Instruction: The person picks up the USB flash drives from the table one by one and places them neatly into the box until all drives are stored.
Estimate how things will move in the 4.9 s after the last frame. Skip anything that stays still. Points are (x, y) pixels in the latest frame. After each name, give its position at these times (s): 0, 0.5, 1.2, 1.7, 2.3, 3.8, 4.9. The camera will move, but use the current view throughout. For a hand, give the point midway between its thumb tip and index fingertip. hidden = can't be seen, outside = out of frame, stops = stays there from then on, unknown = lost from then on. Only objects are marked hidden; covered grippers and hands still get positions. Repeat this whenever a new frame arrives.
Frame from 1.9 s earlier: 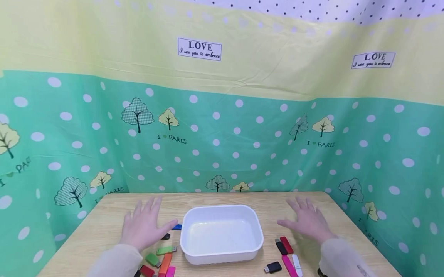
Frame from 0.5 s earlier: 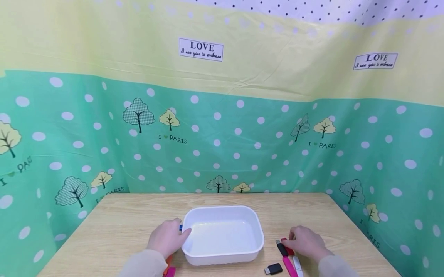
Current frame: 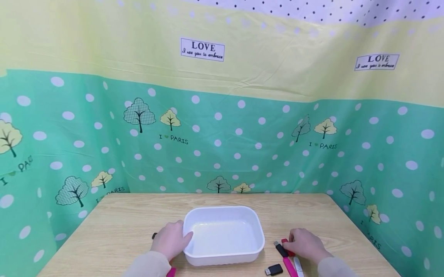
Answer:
red USB flash drive: (288, 246) (287, 246) (287, 245) (280, 230) (261, 215) (220, 211) (202, 225)
right hand: (285, 249) (284, 250) (285, 249) (278, 238) (261, 223) (217, 219) (202, 233)

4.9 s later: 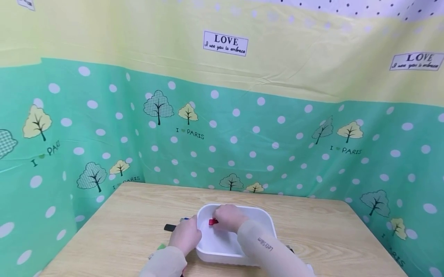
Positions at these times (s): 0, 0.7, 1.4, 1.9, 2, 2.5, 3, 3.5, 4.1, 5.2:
right hand: (213, 229) (211, 230) (212, 230) (210, 229) (210, 227) (213, 216) (218, 208) (241, 216) (263, 232) (288, 253)

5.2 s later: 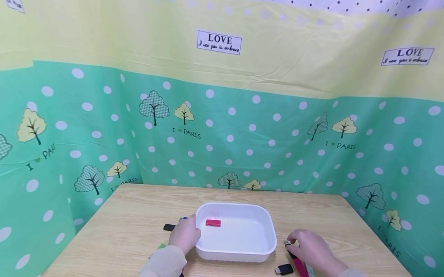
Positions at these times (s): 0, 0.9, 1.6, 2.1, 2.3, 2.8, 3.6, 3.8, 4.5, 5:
slim black USB flash drive: (290, 249) (289, 246) (288, 246) (288, 246) (287, 246) (287, 247) (287, 244) (287, 242) (288, 228) (278, 221)
right hand: (286, 248) (286, 254) (286, 253) (285, 254) (285, 254) (284, 254) (285, 251) (285, 249) (286, 236) (278, 228)

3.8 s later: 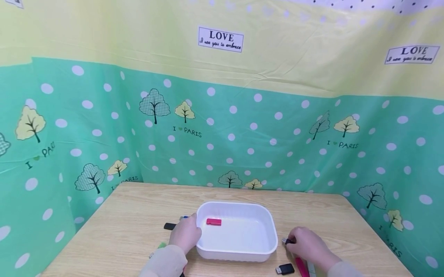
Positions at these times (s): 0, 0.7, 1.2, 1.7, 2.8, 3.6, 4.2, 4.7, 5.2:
slim black USB flash drive: (288, 242) (289, 228) (280, 220) (267, 214) (236, 203) (228, 205) (228, 212) (228, 219) (228, 220)
right hand: (286, 249) (287, 235) (279, 228) (265, 222) (232, 208) (224, 209) (225, 219) (226, 225) (227, 226)

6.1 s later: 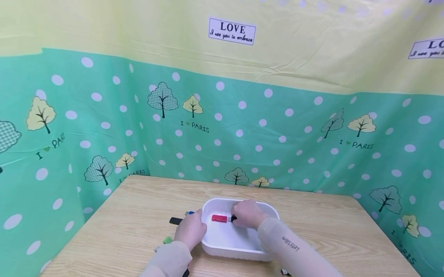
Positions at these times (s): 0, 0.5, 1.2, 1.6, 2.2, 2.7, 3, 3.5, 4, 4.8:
right hand: (233, 224) (234, 224) (234, 224) (235, 224) (234, 225) (230, 218) (230, 215) (236, 215) (247, 219) (270, 234)

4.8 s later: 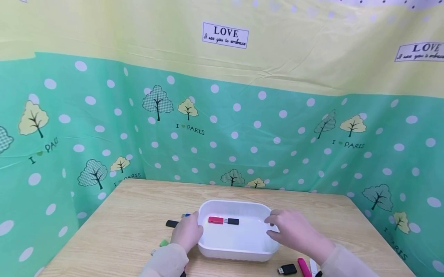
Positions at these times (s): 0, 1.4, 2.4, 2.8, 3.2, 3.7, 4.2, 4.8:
right hand: (265, 233) (287, 272) outside outside outside (286, 276) outside (288, 269)

